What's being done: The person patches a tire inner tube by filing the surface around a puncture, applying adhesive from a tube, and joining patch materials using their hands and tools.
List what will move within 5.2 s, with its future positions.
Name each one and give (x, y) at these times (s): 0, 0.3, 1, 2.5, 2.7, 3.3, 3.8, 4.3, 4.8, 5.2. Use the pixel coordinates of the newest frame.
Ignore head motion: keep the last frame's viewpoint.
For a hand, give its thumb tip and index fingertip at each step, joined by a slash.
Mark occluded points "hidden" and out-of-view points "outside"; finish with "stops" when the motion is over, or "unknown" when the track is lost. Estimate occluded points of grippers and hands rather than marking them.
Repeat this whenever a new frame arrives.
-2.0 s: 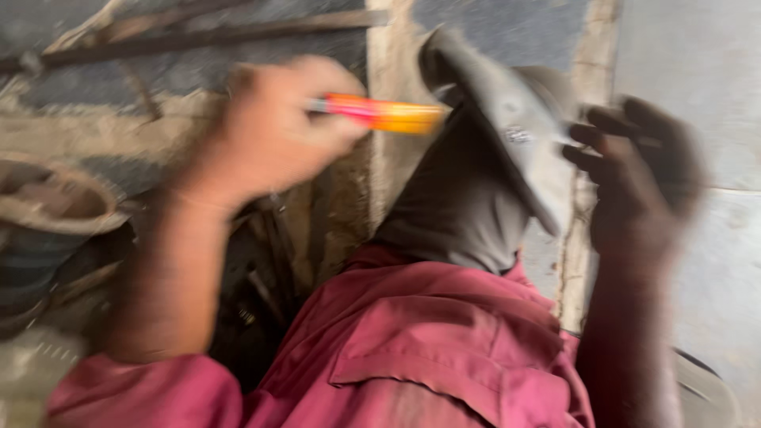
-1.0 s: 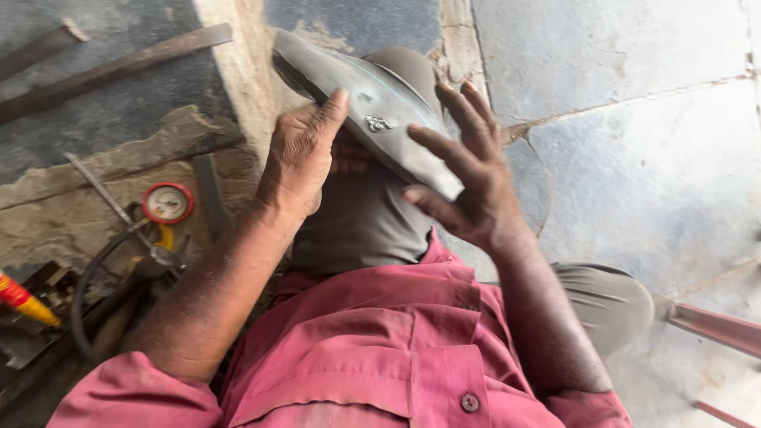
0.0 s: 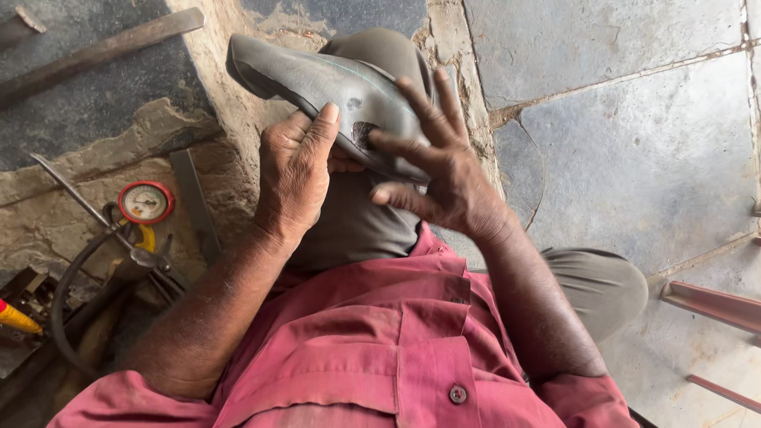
red and yellow adhesive tube: (12, 315) (12, 315) (12, 315) (12, 315) (12, 315) (13, 301) outside outside (343, 185) (460, 214)
gray rubber inner tube: (337, 101) (337, 101) (331, 91) (373, 88) stops
small dark box of repair parts: (24, 309) (24, 309) (24, 309) (24, 309) (24, 309) (12, 307) outside outside (327, 168) (448, 205)
left hand: (329, 108)/(352, 124) (325, 109)/(349, 124) (324, 107)/(347, 124) (10, 203)/(2, 220) outside outside outside outside (281, 177)/(262, 191) (418, 185)/(397, 145)
right hand: (367, 205)/(366, 137) (368, 204)/(367, 131) (358, 215)/(354, 143) (569, 163)/(566, 135) (599, 167)/(580, 141) (597, 167)/(565, 157) (611, 166)/(590, 162) (591, 189)/(587, 192) (428, 233)/(416, 161) (477, 254)/(443, 173)

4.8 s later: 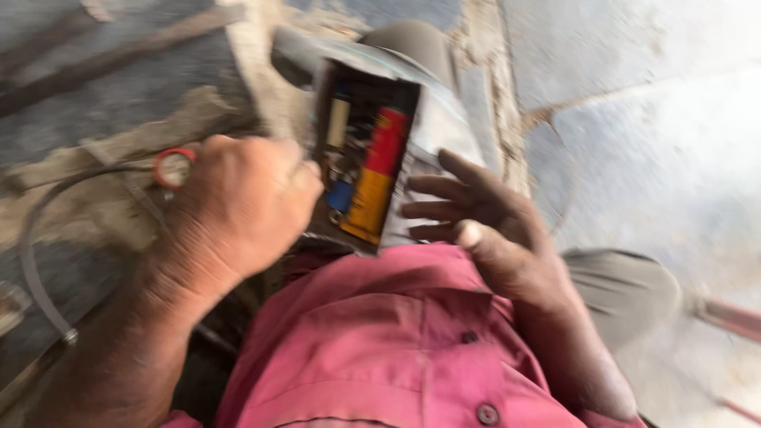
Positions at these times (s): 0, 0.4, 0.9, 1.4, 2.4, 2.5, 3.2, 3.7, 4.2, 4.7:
red and yellow adhesive tube: (377, 174) (492, 208) (498, 209) (495, 218) (489, 217) (490, 218) (481, 220) (478, 214) (456, 209) (440, 203)
small dark box of repair parts: (363, 157) (480, 199) (492, 199) (490, 206) (481, 207) (480, 208) (470, 212) (466, 206) (453, 192) (436, 190)
black rubber patch with pale backing: hidden hidden hidden hidden (430, 198) (417, 179) (375, 183) (350, 185) hidden hidden
left hand: (316, 166)/(297, 179) (453, 174)/(435, 134) (450, 206)/(436, 198) (457, 230)/(459, 202) (455, 188)/(449, 171) (443, 171)/(447, 149) (413, 148)/(393, 191) (416, 161)/(403, 148) (426, 186)/(394, 183) (391, 173)/(374, 176)
right hand: (458, 224)/(446, 157) (506, 246)/(472, 170) (498, 252)/(491, 171) (510, 267)/(484, 186) (501, 260)/(475, 181) (512, 263)/(477, 183) (502, 268)/(469, 190) (502, 256)/(467, 182) (458, 247)/(457, 178) (440, 240)/(440, 165)

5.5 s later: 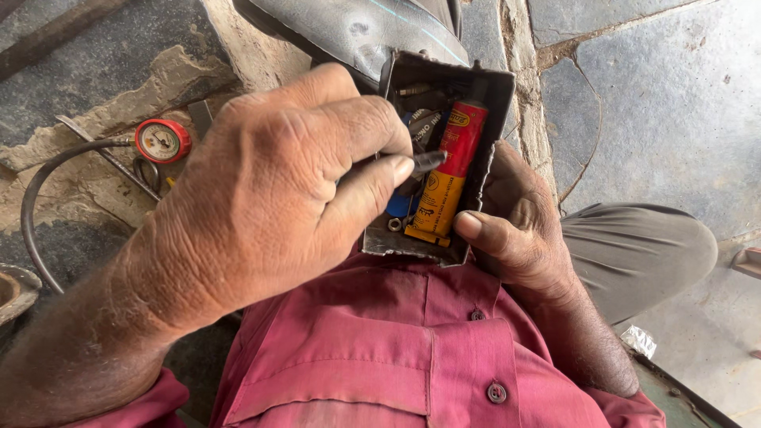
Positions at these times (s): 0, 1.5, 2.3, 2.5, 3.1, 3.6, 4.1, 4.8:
red and yellow adhesive tube: (448, 172) (69, 240) (59, 232) stops
gray rubber inner tube: (351, 30) (351, 30) (351, 30) (351, 30) (351, 30) (351, 30) (370, 67) (360, 69)
small dark box of repair parts: (436, 160) (65, 235) (62, 222) (74, 232) stops
small black rubber patch: (426, 162) hidden hidden hidden (211, 192) (381, 192) (430, 92) (388, 86)
left hand: (405, 168)/(394, 155) (48, 243)/(49, 243) (4, 238)/(6, 237) (39, 220)/(43, 216) (195, 197)/(199, 203) (359, 197)/(346, 199) (355, 82)/(371, 90) (355, 90)/(370, 100)
right hand: (457, 218)/(443, 132) (530, 130)/(516, 81) (550, 129)/(530, 72) (534, 129)/(521, 82) (383, 200)/(354, 157) (404, 195)/(404, 182) (451, 100)/(456, 90) (408, 89)/(409, 84)

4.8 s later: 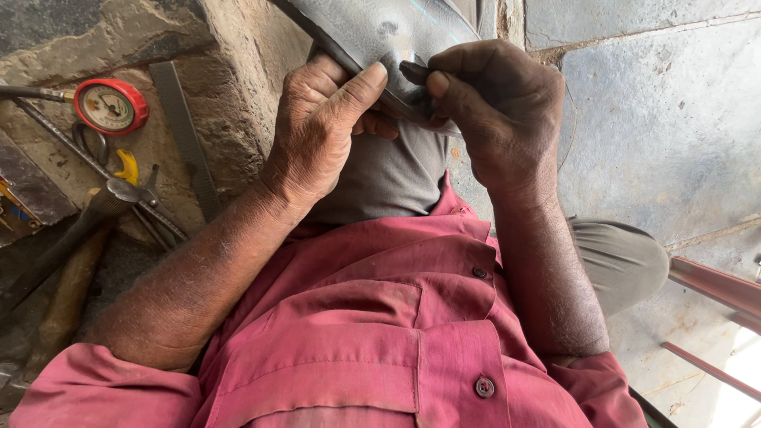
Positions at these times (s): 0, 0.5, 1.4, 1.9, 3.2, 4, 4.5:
gray rubber inner tube: (378, 45) (380, 43) (386, 39) (354, 13) (389, 30) stops
small black rubber patch: (414, 73) (409, 83) (413, 71) hidden (413, 66) (441, 114) (463, 159)
left hand: (375, 71)/(386, 83) (385, 68)/(394, 87) (401, 66)/(373, 121) (401, 68)/(402, 84) (52, 129)/(40, 137) (407, 123)/(400, 78) (459, 165)/(458, 159)
right hand: (436, 79)/(437, 74) (428, 78)/(428, 76) (431, 99)/(419, 79) (431, 91)/(431, 65) (426, 84)/(440, 78) (449, 127)/(466, 125) (459, 173)/(457, 164)

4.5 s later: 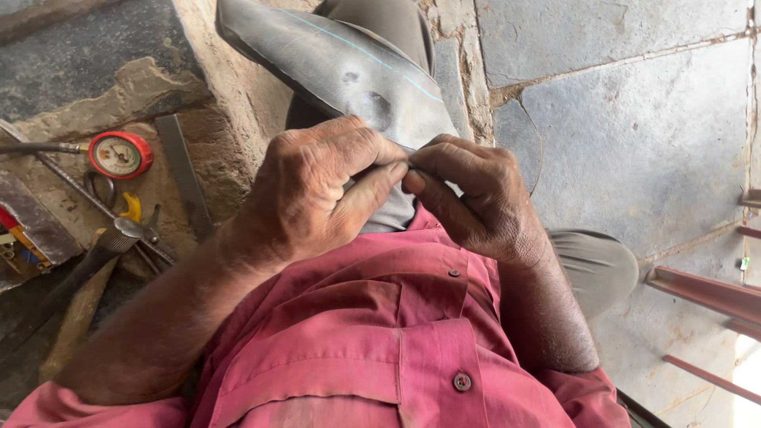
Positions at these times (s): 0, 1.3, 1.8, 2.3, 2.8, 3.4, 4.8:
small thin metal blade: hidden hidden hidden hidden (7, 226) hidden (460, 189)
left hand: (403, 168)/(400, 163) (370, 183)/(354, 177) outside (13, 233)/outside outside (2, 204)/outside (438, 178)/(437, 178)
right hand: (409, 178)/(407, 171) (474, 197)/(464, 180) (575, 177)/(574, 171) (582, 174)/(581, 175) (574, 171)/(574, 184) (566, 182)/(551, 178) (486, 193)/(468, 197)

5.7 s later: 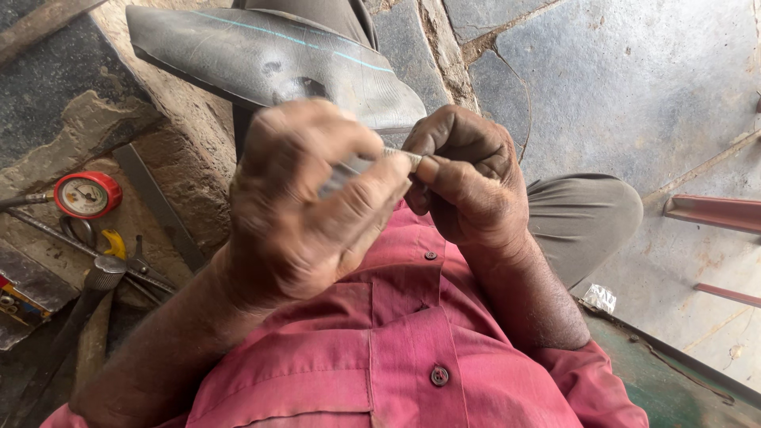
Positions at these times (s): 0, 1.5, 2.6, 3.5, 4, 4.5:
small black rubber patch: hidden (400, 156) (395, 169) (393, 180) (406, 165) (402, 169)
small thin metal blade: (402, 158) (400, 133) hidden (405, 147) (406, 145) hidden
left hand: (411, 181)/(408, 160) (401, 156)/(392, 155) (388, 164)/(380, 166) (383, 168)/(388, 166) (395, 167)/(391, 160) (396, 162)/(388, 164)
right hand: (428, 162)/(425, 163) (411, 163)/(413, 158) (411, 173)/(415, 169) (410, 176)/(414, 173) (417, 168)/(423, 166) (416, 176)/(419, 171)

